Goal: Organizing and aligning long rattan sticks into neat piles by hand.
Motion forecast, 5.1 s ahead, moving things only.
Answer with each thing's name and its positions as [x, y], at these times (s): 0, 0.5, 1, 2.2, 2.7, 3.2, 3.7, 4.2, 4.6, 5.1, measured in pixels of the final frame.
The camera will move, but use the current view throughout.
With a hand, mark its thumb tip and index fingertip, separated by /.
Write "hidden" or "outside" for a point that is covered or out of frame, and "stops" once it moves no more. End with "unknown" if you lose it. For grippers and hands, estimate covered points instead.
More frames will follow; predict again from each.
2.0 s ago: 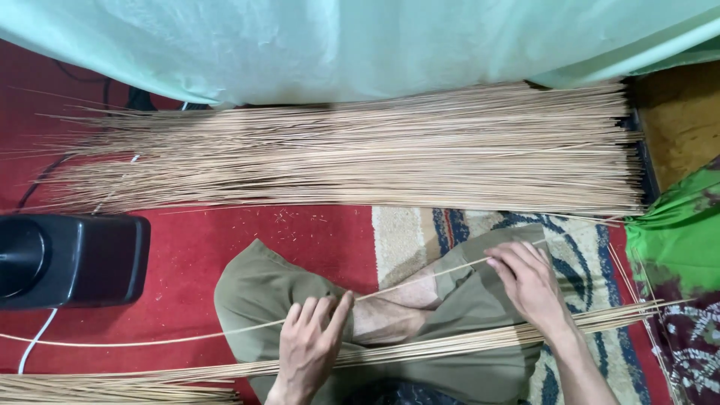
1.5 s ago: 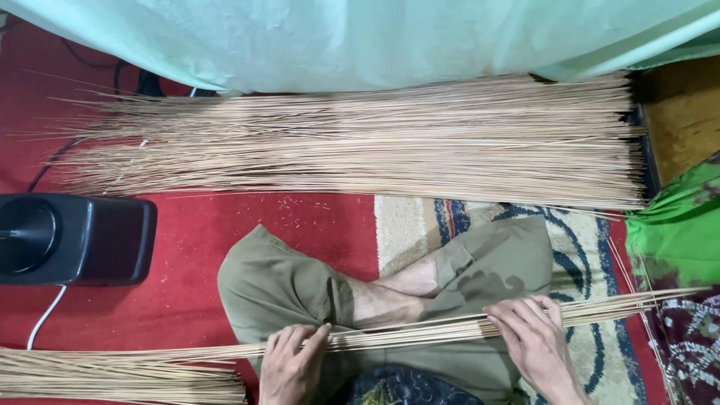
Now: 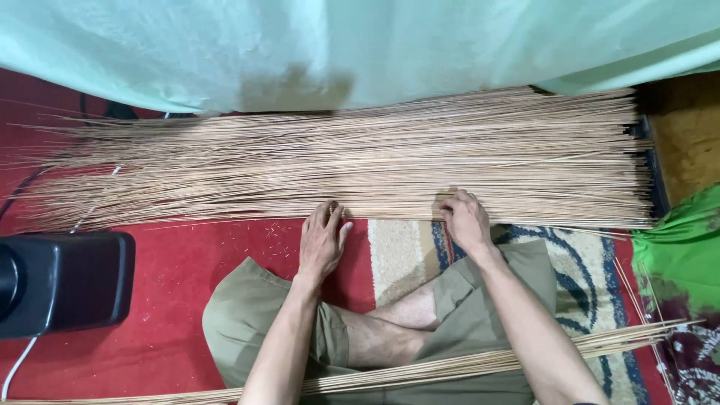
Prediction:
single rattan stick: hidden hidden hidden hidden hidden hidden hidden hidden [296, 244] [337, 304]
left hand: [351, 222]/[343, 207] [345, 219]/[342, 212] [345, 248]/[346, 244] outside/[335, 382] [358, 313]/[361, 300] [346, 230]/[345, 218] [342, 224]/[342, 217] [340, 223]/[339, 221] [342, 236]/[342, 239] [353, 297]/[360, 288]
right hand: [442, 213]/[441, 211] [440, 214]/[441, 215] [458, 237]/[453, 235] [473, 384]/[472, 379] [460, 305]/[456, 295] [440, 217]/[439, 217] [438, 216]/[440, 218] [440, 218]/[442, 218] [444, 229]/[445, 223] [451, 235]/[443, 229]

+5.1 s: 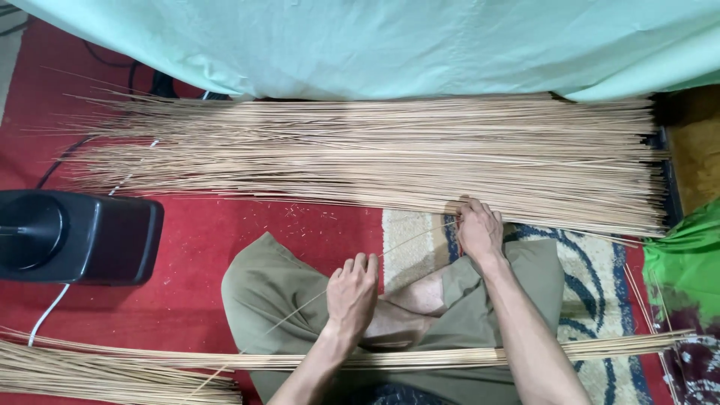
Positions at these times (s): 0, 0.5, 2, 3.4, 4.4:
single rattan stick: [349, 276] [321, 282] hidden hidden hidden
left hand: [366, 267]/[373, 259] [344, 283]/[348, 273] [362, 238]/[363, 219] [360, 161]/[360, 154] [371, 302]/[373, 288]
right hand: [464, 221]/[456, 215] [483, 239]/[484, 236] [459, 227]/[460, 212] [453, 165]/[452, 164] [505, 275]/[495, 264]

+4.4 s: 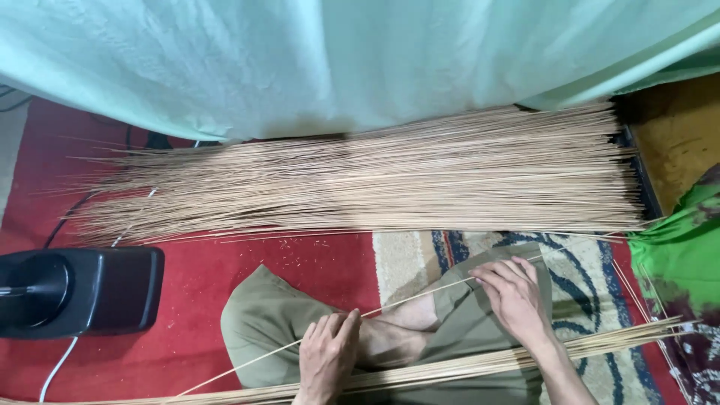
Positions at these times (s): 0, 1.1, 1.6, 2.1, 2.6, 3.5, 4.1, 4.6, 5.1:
single rattan stick: hidden hidden hidden hidden hidden hidden hidden [331, 270] [333, 298]
left hand: [356, 323]/[356, 308] [339, 364]/[334, 364] [342, 254]/[337, 245] [363, 175]/[348, 151] [365, 174]/[347, 151] [361, 184]/[359, 174] [354, 192]/[354, 189] [353, 268]/[350, 264] [351, 300]/[347, 296]
right hand: [482, 284]/[472, 274] [454, 360]/[456, 353] [441, 258]/[436, 251] [394, 151]/[401, 131] [385, 136]/[393, 124] [424, 179]/[424, 156] [435, 183]/[422, 171] [446, 263]/[438, 243] [457, 276]/[467, 278]

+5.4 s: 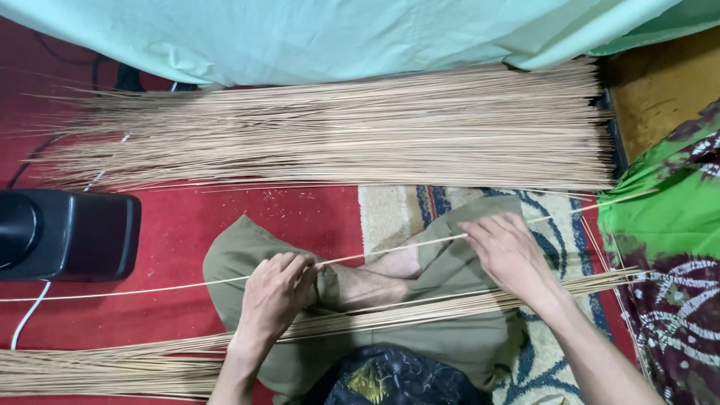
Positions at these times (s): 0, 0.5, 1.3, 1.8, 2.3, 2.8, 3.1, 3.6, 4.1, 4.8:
thin bundle of rattan sticks: [354, 322] [350, 315] [352, 317] [352, 315] [352, 312] [350, 309] [343, 305] stops
single rattan stick: [326, 263] [340, 296] hidden hidden hidden hidden hidden hidden hidden hidden
left hand: [318, 269]/[312, 262] [318, 315]/[314, 307] [323, 316]/[321, 292] [325, 315]/[324, 296] [324, 314]/[323, 297] [322, 312]/[322, 294] [335, 260]/[332, 238] [334, 150]/[328, 125] [334, 141]/[328, 129] [341, 174]/[343, 170]
right hand: [471, 239]/[462, 224] [464, 294]/[466, 288] [423, 311]/[425, 294] [410, 304]/[408, 297] [433, 274]/[440, 271] [398, 237]/[404, 244] [380, 235]/[376, 212] [414, 143]/[415, 125] [417, 145]/[418, 142] [437, 166]/[433, 165]

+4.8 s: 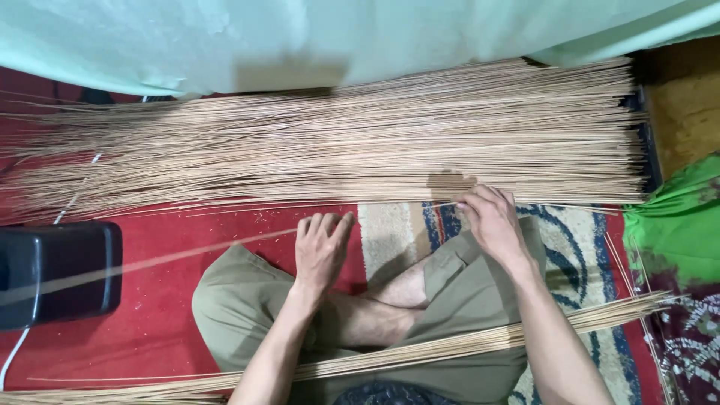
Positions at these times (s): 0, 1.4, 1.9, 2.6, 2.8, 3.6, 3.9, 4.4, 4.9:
thin bundle of rattan sticks: [354, 363] [360, 365] [359, 368] [358, 384] [358, 384] [358, 384] [358, 384] [358, 384] [369, 371]
single rattan stick: hidden hidden hidden hidden hidden [308, 263] [322, 327] [356, 369] hidden
left hand: [350, 221]/[352, 216] [362, 389]/[339, 354] [356, 390]/[330, 345] [344, 209]/[340, 185] [341, 203]/[337, 181] [344, 253]/[341, 249] [337, 327]/[343, 314] [320, 381]/[317, 370] [321, 353]/[310, 358]
right hand: [458, 206]/[453, 204] [446, 369]/[446, 339] [442, 364]/[439, 334] [433, 181]/[432, 173] [433, 181]/[433, 179] [454, 223]/[449, 218] [477, 284]/[473, 272] [485, 363]/[474, 347] [455, 342]/[451, 327]

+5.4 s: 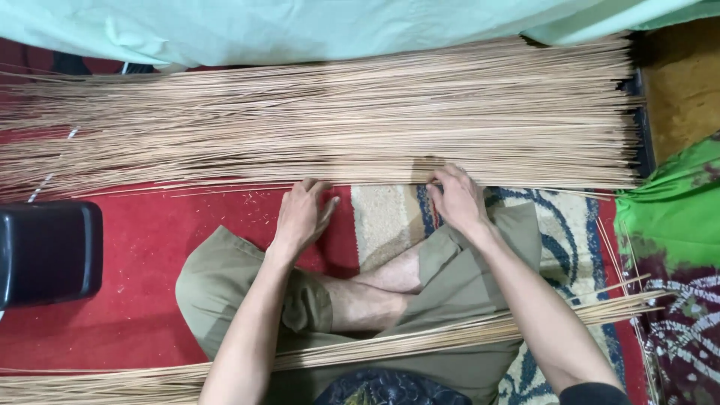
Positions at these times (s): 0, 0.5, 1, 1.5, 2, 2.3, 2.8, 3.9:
thin bundle of rattan sticks: [354, 351] [354, 351] [354, 351] [354, 351] [354, 351] [354, 351] [354, 351] [434, 331]
very thin rattan stick: hidden hidden hidden [389, 214] [394, 314] [393, 336] [379, 304] hidden
left hand: [334, 201]/[330, 189] [323, 180]/[317, 161] [329, 176]/[324, 167] [338, 211]/[332, 196] [331, 325]/[325, 326] [301, 360]/[294, 356] [314, 322]/[316, 310] [549, 378]/[585, 326]
right hand: [429, 187]/[430, 182] [436, 165]/[435, 159] [438, 170]/[437, 168] [450, 222]/[445, 221] [487, 306]/[485, 296] [487, 326]/[484, 317] [482, 309]/[479, 299] outside

